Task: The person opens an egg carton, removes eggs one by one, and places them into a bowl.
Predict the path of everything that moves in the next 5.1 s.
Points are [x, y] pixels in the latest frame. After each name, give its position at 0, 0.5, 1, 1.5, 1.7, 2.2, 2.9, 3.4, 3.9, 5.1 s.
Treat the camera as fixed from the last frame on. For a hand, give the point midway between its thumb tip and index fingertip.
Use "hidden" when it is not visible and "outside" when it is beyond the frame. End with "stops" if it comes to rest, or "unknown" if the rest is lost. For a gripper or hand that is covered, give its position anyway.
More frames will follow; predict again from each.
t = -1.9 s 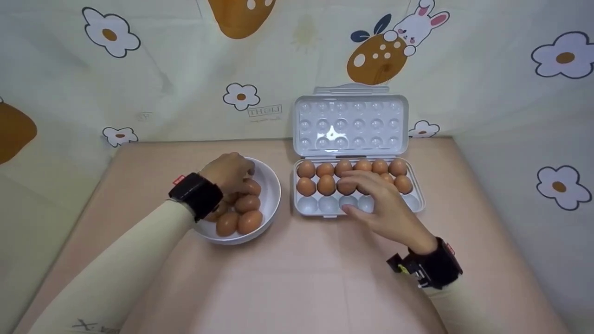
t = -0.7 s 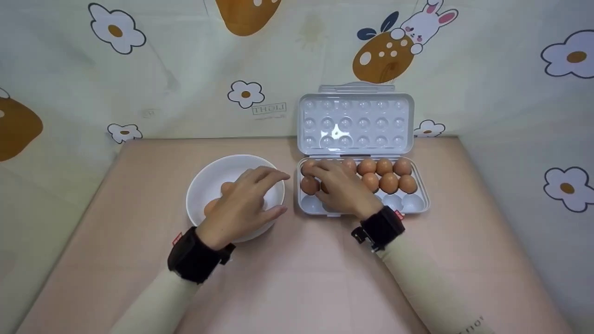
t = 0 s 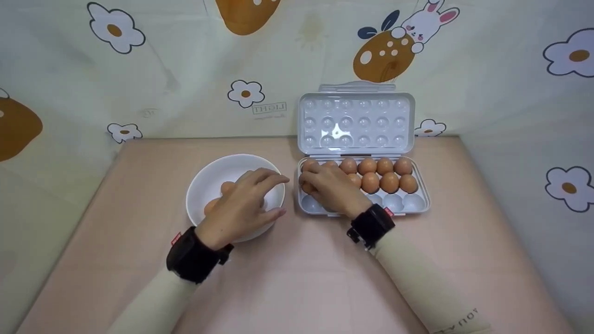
brown egg: [307, 186] [310, 185] [320, 179] [325, 184] [325, 185] [323, 188] [290, 177] [264, 180] [263, 188] [265, 194]
left hand: [284, 198] [283, 196] [293, 192] [306, 187] [311, 188] [322, 190] [289, 182] [262, 186] [263, 192] [268, 198]
right hand: [302, 190] [306, 186] [317, 180] [323, 184] [324, 186] [324, 187] [332, 181] stops

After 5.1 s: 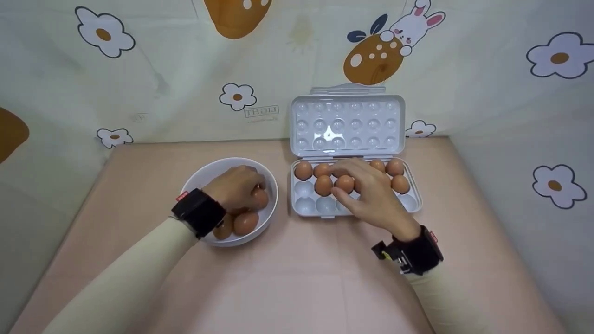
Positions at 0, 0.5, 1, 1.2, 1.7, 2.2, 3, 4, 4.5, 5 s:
brown egg: [323, 186] [323, 186] [323, 186] [323, 186] [323, 186] [323, 187] [322, 187] [318, 183] [309, 190] [297, 186]
left hand: [261, 201] [266, 190] [300, 198] [307, 206] [308, 210] [308, 210] [308, 209] [306, 190] [308, 191] [298, 188]
right hand: [327, 182] [328, 181] [323, 185] [324, 188] [324, 194] [323, 190] [315, 193] [314, 183] [309, 190] [315, 182]

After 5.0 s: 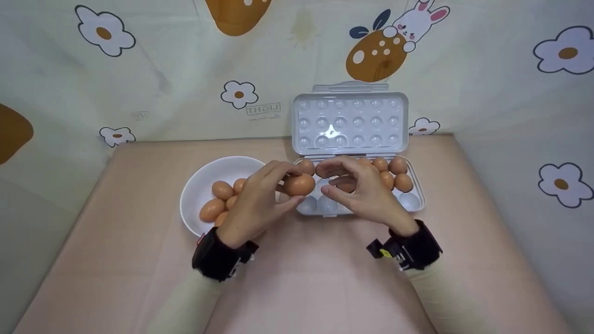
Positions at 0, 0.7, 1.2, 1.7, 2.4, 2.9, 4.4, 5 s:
brown egg: [299, 185] [249, 171] [227, 171] [215, 177] [211, 187] [209, 193] stops
left hand: [300, 187] [251, 177] [225, 175] [213, 179] [206, 186] [208, 193] [287, 198] [295, 205]
right hand: [316, 181] [326, 176] [326, 177] [326, 178] [325, 178] [326, 179] [340, 185] [339, 190]

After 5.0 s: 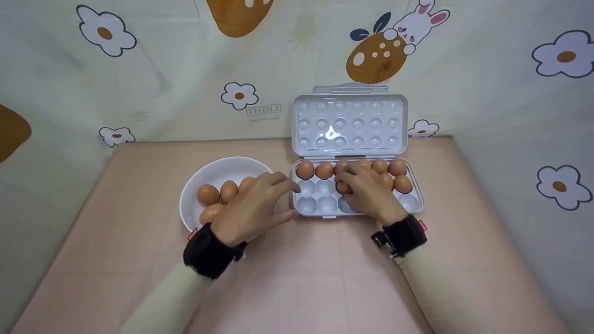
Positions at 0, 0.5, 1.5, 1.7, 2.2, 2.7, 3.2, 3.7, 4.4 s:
brown egg: [344, 186] [344, 185] [324, 180] [322, 181] [311, 179] [267, 166] [232, 167] [232, 172] [236, 176]
left hand: [295, 206] [300, 204] [318, 184] [321, 184] [312, 182] [269, 171] [232, 170] [232, 176] [235, 176]
right hand: [339, 191] [337, 189] [319, 180] [318, 181] [319, 179] [333, 170] stops

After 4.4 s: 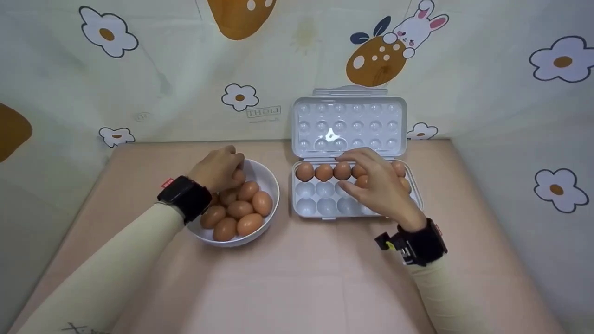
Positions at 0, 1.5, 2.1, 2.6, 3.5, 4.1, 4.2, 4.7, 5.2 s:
brown egg: [363, 183] [364, 186] [363, 186] [362, 186] [349, 178] [328, 186] [326, 186] [302, 177] [247, 169]
left hand: [235, 177] [318, 197] [330, 211] [329, 211] [324, 189] [327, 187] [327, 187] [303, 179] [248, 174]
right hand: [336, 175] [355, 184] [358, 189] [357, 193] [344, 180] [324, 184] [323, 186] [329, 179] [335, 176]

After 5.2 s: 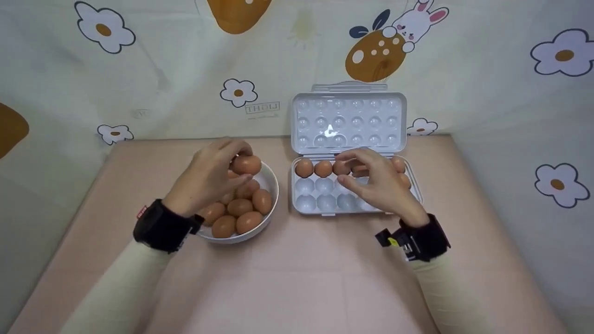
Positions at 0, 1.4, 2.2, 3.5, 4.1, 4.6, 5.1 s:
brown egg: [246, 165] [218, 179] hidden [216, 181] stops
brown egg: hidden hidden hidden [382, 181] [381, 182] [381, 182] [369, 173]
left hand: [247, 170] [216, 178] [238, 178] [328, 206] [330, 210] [327, 208] [326, 196]
right hand: [334, 172] [337, 172] [361, 168] [377, 185] [377, 187] [378, 186] [364, 177]

